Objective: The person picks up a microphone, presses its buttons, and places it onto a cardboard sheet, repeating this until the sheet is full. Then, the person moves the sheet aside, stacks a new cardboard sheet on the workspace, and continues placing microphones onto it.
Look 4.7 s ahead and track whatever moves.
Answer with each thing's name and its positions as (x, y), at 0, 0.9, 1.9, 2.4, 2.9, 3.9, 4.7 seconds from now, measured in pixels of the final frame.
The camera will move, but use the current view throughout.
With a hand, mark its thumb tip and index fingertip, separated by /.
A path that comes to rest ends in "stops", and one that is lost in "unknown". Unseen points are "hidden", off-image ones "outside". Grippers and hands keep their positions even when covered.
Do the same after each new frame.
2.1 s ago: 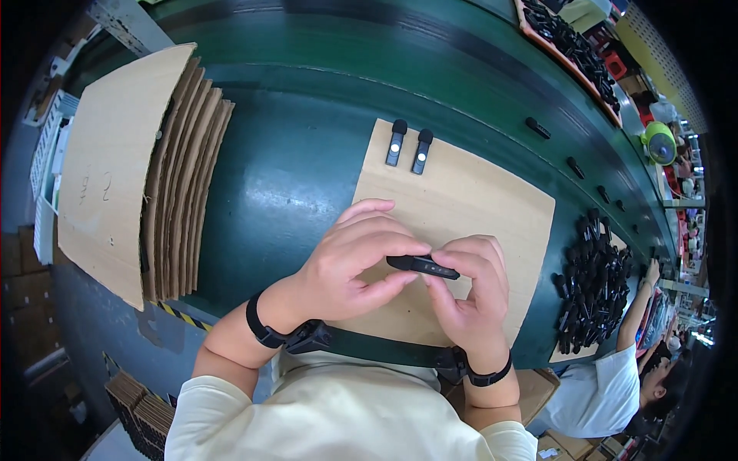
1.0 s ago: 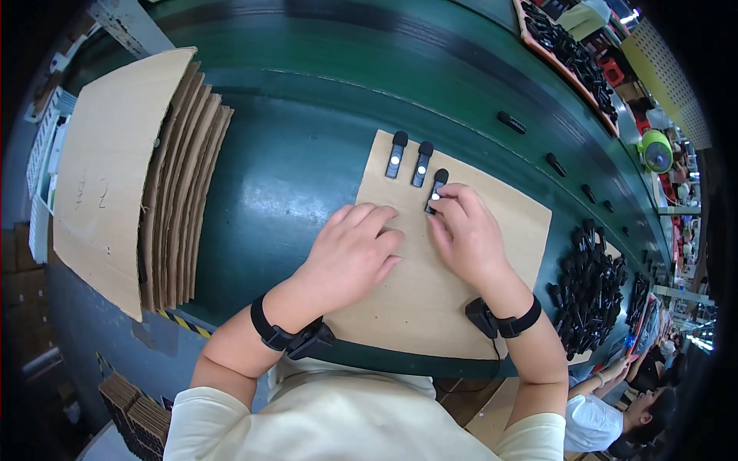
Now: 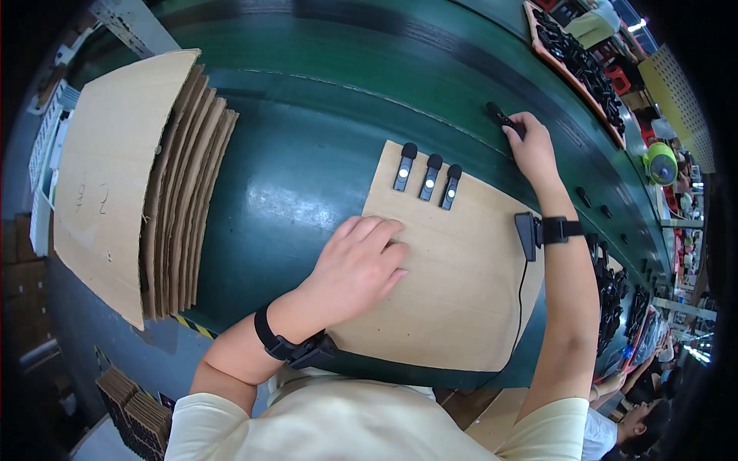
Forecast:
small black microphone: (504, 120) (420, 301) (474, 211) (464, 197) stops
small black microphone: (558, 176) (558, 176) (558, 176) (558, 176) (558, 176) (420, 294) (443, 284)
left hand: (395, 274)/(403, 252) (407, 299)/(420, 279) (396, 281)/(400, 262) (394, 281)/(400, 261) unknown
right hand: (506, 131)/(510, 120) (427, 305)/(446, 282) (478, 231)/(481, 214) (462, 222)/(465, 208) (485, 153)/(490, 139) (439, 305)/(449, 281) (451, 289)/(459, 274)

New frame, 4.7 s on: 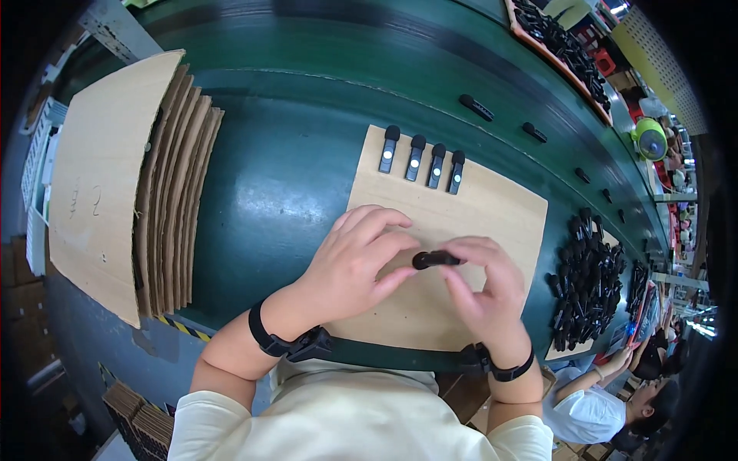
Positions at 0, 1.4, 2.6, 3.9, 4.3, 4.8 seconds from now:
small black microphone: (438, 259) (473, 178) stops
small black microphone: (476, 107) (476, 107) (476, 107) (436, 343) (449, 361) (470, 368)
small black microphone: (534, 131) (534, 131) (534, 131) (520, 371) (524, 385) (536, 393)
left hand: (403, 273)/(412, 250) (390, 291)/(413, 239) (355, 77)/(361, 53) (417, 342)/(433, 324) (433, 364)/(451, 347) (447, 363)/(478, 358)
right hand: (447, 268)/(454, 251) (504, 229)/(512, 204) (501, 141)/(503, 110) (478, 348)/(496, 335) (485, 362)/(504, 352) (509, 371)/(535, 357)

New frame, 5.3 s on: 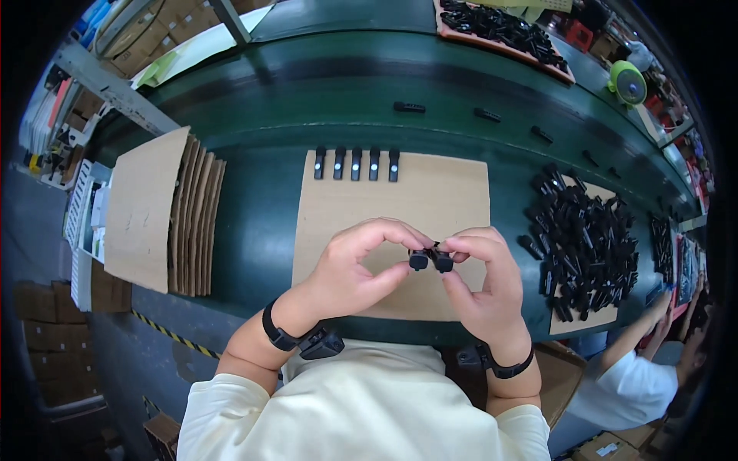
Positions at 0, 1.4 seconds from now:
small black microphone: (419, 258) (403, 198)
small black microphone: (442, 259) (416, 172)
left hand: (397, 266)/(414, 248) (408, 232)/(412, 215)
right hand: (450, 268)/(450, 242) (427, 204)/(422, 187)

